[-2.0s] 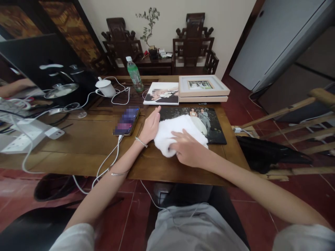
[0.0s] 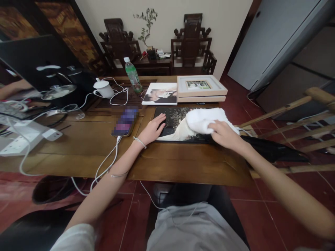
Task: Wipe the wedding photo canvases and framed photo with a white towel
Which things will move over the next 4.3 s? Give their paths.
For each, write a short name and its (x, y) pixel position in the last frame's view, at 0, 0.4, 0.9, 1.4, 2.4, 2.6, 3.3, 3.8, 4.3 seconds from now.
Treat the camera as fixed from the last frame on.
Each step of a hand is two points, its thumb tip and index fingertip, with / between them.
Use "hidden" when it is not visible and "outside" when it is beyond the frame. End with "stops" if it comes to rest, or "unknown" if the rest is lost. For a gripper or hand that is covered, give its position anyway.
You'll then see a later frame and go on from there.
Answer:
white towel: (209, 121) (201, 105) (212, 143) (195, 106) (191, 111) (190, 106) (189, 132) (185, 110) (192, 136)
right hand: (215, 133)/(206, 136) (209, 112)/(201, 113) (222, 161)/(206, 161) (195, 113)/(187, 113) (189, 121)/(182, 122) (186, 114)/(180, 114) (190, 147)/(179, 145) (182, 119)/(175, 118) (194, 152)/(181, 151)

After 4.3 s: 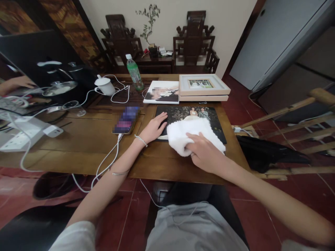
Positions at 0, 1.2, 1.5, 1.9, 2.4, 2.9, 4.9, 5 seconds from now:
white towel: (193, 135) (198, 115) (177, 106) (191, 105) (212, 131) (213, 113) (285, 75) (306, 76)
dark wedding photo canvas with white back and stand: (190, 122) (190, 122) (190, 122) (190, 122) (190, 122) (190, 122) (233, 80) (243, 74)
left hand: (168, 123)/(170, 117) (168, 122)/(170, 116) (167, 122)/(170, 117) (167, 123)/(170, 117) (167, 123)/(170, 117) (168, 122)/(170, 117) (166, 116)/(169, 116) (169, 119)/(172, 119)
right hand: (195, 152)/(183, 151) (197, 126)/(188, 126) (175, 111)/(167, 110) (190, 113)/(182, 112) (215, 148)/(203, 146) (214, 122)/(206, 122) (231, 94)/(241, 95) (246, 87)/(263, 87)

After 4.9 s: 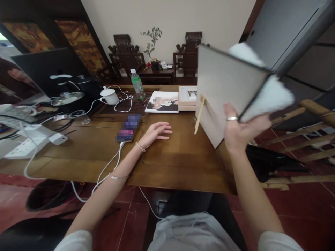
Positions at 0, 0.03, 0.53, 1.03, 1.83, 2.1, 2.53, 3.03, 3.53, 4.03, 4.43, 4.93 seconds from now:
white towel: (267, 92) (283, 94) (227, 146) (235, 124) (216, 140) (215, 140) (215, 139) (210, 123) (215, 137) (213, 133) (213, 133) (214, 136)
dark wedding photo canvas with white back and stand: (225, 94) (233, 89) (206, 124) (189, 132) stops
left hand: (166, 125)/(169, 124) (169, 127)/(172, 127) (166, 125)/(168, 123) (162, 123)/(163, 122) (167, 134)/(161, 122) (168, 134)/(162, 125) (169, 135)/(170, 126) stops
right hand: (224, 106)/(233, 107) (235, 101)/(250, 101) (224, 129)/(236, 123) (235, 144)/(233, 150) (214, 154)/(207, 158) (214, 154)/(207, 158) (214, 155)/(205, 156) (209, 135)/(198, 133) (214, 153)/(206, 154) (209, 148)/(202, 146) (208, 146)/(201, 145) (211, 152)/(204, 152)

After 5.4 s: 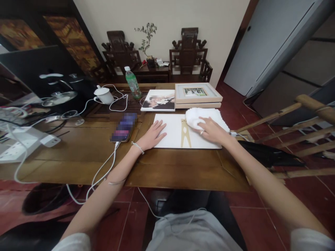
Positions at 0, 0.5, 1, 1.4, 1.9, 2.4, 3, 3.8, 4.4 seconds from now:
white towel: (206, 120) (215, 140) (205, 117) (215, 139) (205, 118) (218, 143) (196, 121) (188, 119) (186, 129)
right hand: (199, 130)/(195, 128) (214, 158)/(207, 161) (196, 125)/(194, 124) (210, 155)/(205, 157) (197, 124)/(194, 126) (213, 157)/(211, 160) (184, 124)/(182, 124) (181, 130)/(175, 127) (179, 141)/(173, 138)

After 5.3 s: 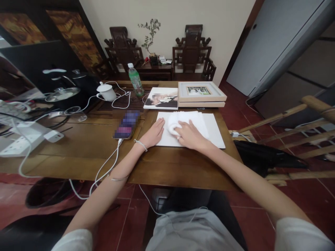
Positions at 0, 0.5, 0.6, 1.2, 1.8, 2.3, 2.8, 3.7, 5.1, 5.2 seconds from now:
white towel: (186, 123) (174, 132) (179, 136) (173, 110) (212, 113) (216, 130) (214, 129) (211, 121) (218, 139) (212, 129)
left hand: (164, 129)/(167, 121) (154, 116)/(159, 114) (158, 118)/(161, 115) (165, 128)/(168, 121) stops
right hand: (177, 135)/(172, 132) (168, 148)/(162, 149) (172, 152)/(167, 154) (160, 113)/(162, 114) (204, 117)/(205, 120) (216, 145)/(206, 144) (216, 145)/(205, 146) (215, 134)/(204, 134) (224, 155)/(211, 156) (215, 140)/(205, 141)

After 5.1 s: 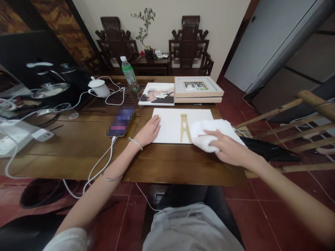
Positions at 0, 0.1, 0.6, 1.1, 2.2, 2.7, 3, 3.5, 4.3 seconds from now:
white towel: (215, 135) (209, 124) (209, 123) (206, 120) (203, 113) (188, 138) (185, 117) (188, 133) (182, 121)
right hand: (220, 151)/(207, 152) (212, 136)/(202, 137) (210, 138)/(199, 137) (207, 132)/(197, 132) (201, 125)/(191, 121) (185, 156)/(175, 156) (183, 130)/(172, 128) (183, 150)/(172, 149) (175, 134)/(167, 131)

